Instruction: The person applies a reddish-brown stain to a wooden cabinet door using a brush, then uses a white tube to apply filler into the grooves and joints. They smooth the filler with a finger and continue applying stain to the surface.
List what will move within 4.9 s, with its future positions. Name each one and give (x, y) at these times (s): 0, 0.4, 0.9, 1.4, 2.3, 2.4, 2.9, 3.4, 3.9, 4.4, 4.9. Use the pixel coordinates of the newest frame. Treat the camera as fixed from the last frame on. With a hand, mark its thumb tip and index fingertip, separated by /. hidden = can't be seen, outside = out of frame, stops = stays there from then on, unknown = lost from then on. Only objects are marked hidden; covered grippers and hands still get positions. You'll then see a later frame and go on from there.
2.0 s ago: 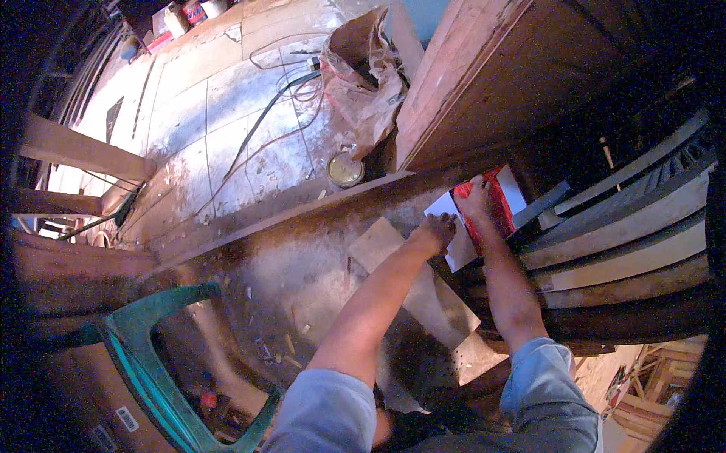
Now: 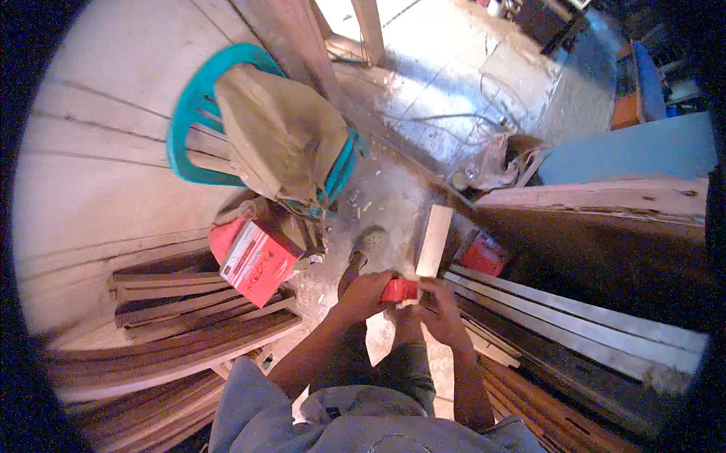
small red glue box: (398, 290) (363, 407) outside outside outside outside outside outside outside outside outside
left hand: (396, 305)/(393, 279) (363, 410)/(361, 396) outside outside outside outside outside outside outside outside outside
right hand: (410, 310)/(417, 286) (376, 400)/(378, 387) outside outside outside outside outside outside outside outside outside

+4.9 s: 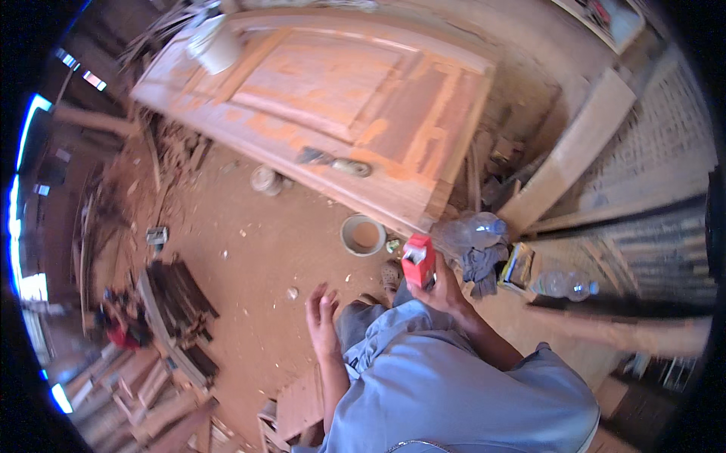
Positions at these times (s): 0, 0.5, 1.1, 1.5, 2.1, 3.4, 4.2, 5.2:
small red glue box: (419, 260) (504, 256) (502, 249) stops
small white glue bottle: hidden hidden hidden (379, 281) (216, 271) (166, 220) (159, 179) (206, 120)
small white bottle cap: hidden hidden hidden (388, 264) (210, 257) (161, 213) (276, 96) (262, 91)
left hand: (326, 298)/(321, 286) (300, 239)/(308, 236) (307, 252)/(313, 252) (369, 299)/(373, 287) (210, 273)/(224, 273) (171, 216)/(177, 217) (159, 177)/(163, 179) (206, 120)/(210, 116)
right hand: (411, 286)/(425, 251) (488, 265)/(518, 266) (484, 266)/(501, 269) (383, 250)/(386, 261) (213, 256)/(215, 265) (157, 204)/(163, 216) (283, 93)/(287, 95) (202, 118)/(212, 106)

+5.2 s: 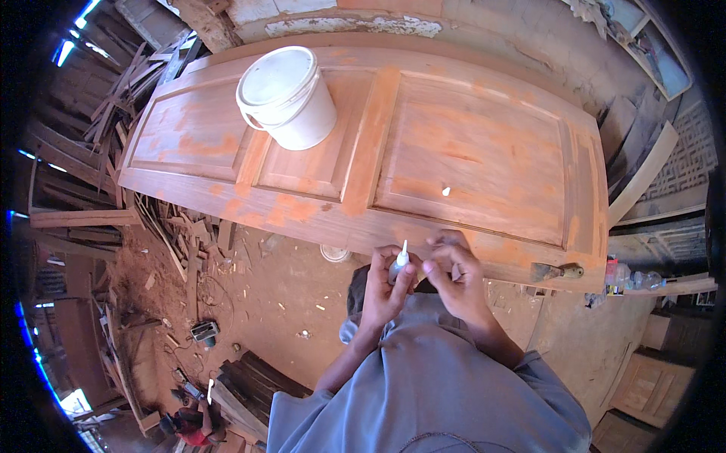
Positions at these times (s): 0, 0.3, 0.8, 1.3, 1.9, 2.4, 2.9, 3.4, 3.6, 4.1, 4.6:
small white glue bottle: (400, 263) (408, 261) (410, 264) (415, 262) (418, 260) (413, 258) (434, 278) (444, 276) (446, 274) (447, 275) (448, 281)
putty knife: (557, 272) (557, 272) (557, 272) (557, 272) (557, 272) (552, 272) (549, 267) (463, 280) (460, 279) (459, 280) (461, 285)
left hand: (409, 265)/(401, 253) (421, 265)/(413, 253) (427, 267)/(417, 254) (428, 269)/(421, 254) (430, 268)/(424, 251) (414, 260)/(420, 254) (430, 272)/(444, 282) (440, 276)/(452, 282) (443, 277)/(453, 278) (445, 279)/(453, 275) (447, 288)/(455, 279)
right hand: (419, 272)/(427, 247) (424, 263)/(433, 244) (431, 264)/(444, 241) (433, 263)/(438, 241) (430, 266)/(442, 226) (560, 274)/(561, 244) (551, 287)/(555, 261) (466, 297)/(459, 270) (459, 297)/(453, 270) (456, 297)/(450, 269) (455, 302)/(450, 275)

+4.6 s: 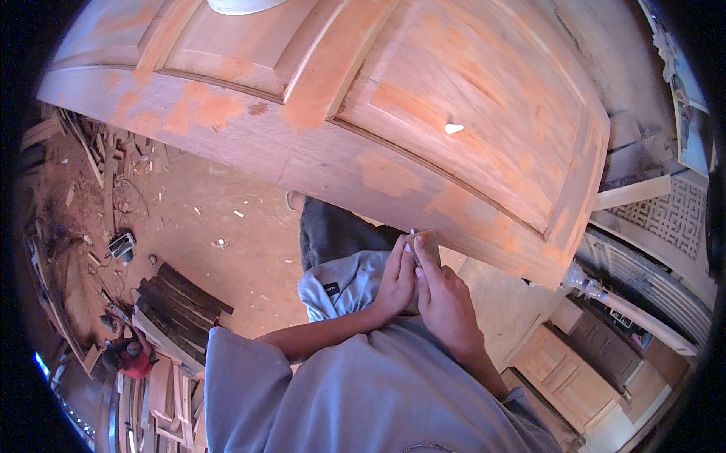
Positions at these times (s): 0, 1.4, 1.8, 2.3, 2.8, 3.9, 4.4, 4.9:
small white glue bottle: (411, 239) (410, 244) (386, 267) (406, 270) (410, 267) (404, 264) (410, 260) (410, 263)
putty knife: (427, 249) (470, 299) (463, 263) (482, 276) (463, 286) (477, 284) (493, 285) (499, 281)
left hand: (410, 249)/(420, 237) (408, 242)/(410, 255) (391, 266)/(386, 276) (411, 270)/(400, 279) (415, 267)/(401, 276) (410, 263)/(397, 272) (415, 260)/(403, 269) (415, 261)/(405, 271)
right hand: (420, 276)/(421, 239) (487, 285)/(456, 302) (443, 262)/(438, 257) (461, 273)/(464, 273) (447, 290)/(444, 286) (466, 277)/(454, 281) (477, 286)/(482, 287) (483, 289)/(489, 285)

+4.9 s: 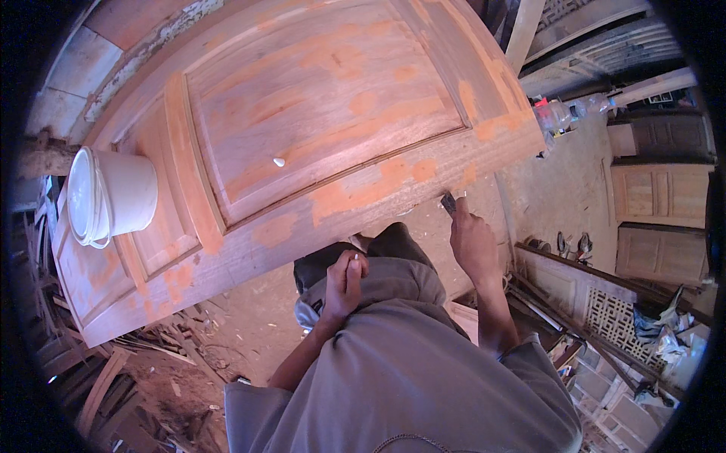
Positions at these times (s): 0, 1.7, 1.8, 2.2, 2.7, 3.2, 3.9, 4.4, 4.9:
small white glue bottle: (355, 260) (364, 238) (365, 238) (376, 238) (374, 239) (366, 248) (305, 232) (297, 171) (267, 138)
small white bottle cap: (279, 162) (279, 162) (279, 162) (279, 162) (279, 162) (279, 162) (279, 162) (280, 169) (238, 190)
putty knife: (450, 206) (347, 246) (346, 246) (346, 240) (343, 240) (388, 179) (373, 202) hidden hidden
left hand: (354, 257)/(361, 268) (361, 247)/(368, 235) (362, 248)/(369, 236) (374, 250)/(380, 240) (375, 249)/(382, 236) (362, 250)/(377, 248) (300, 238)/(303, 224) (273, 178)/(251, 161) (232, 199)/(226, 191)
right hand: (457, 219)/(461, 211) (374, 262)/(363, 232) (374, 262)/(363, 233) (369, 264)/(364, 233) (367, 255)/(365, 229) (410, 191)/(411, 165) (323, 237)/(306, 214) (301, 164)/(297, 171) (266, 138)/(269, 138)

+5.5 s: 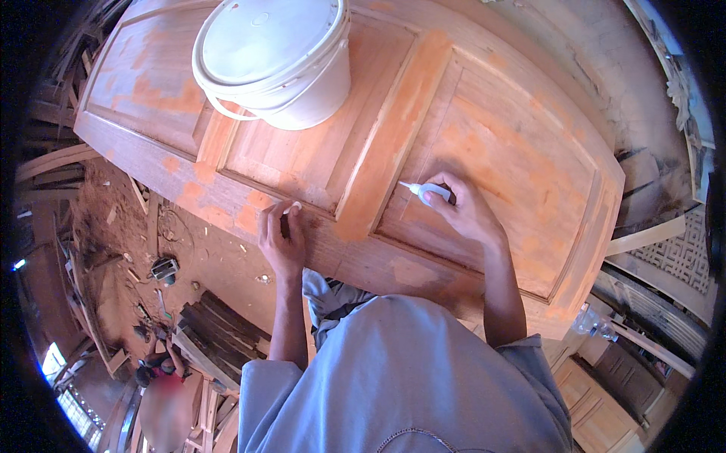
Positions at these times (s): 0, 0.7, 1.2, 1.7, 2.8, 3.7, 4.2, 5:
small white glue bottle: (430, 193) (432, 181) (434, 176) (434, 166) (439, 156) (455, 113) (464, 94) (454, 118)
small white bottle cap: (297, 205) (296, 206) (280, 219) (278, 220) (274, 220) stops
left hand: (291, 207)/(289, 205) (290, 208)/(289, 205) (272, 219)/(270, 217) (268, 219)/(269, 219) (263, 220)/(264, 220) stops
right hand: (425, 194)/(430, 192) (429, 183)/(432, 178) (431, 179)/(434, 177) (432, 170)/(435, 165) (438, 158)/(441, 155) (453, 114)/(456, 116) (461, 92)/(465, 96) (451, 119)/(456, 117)

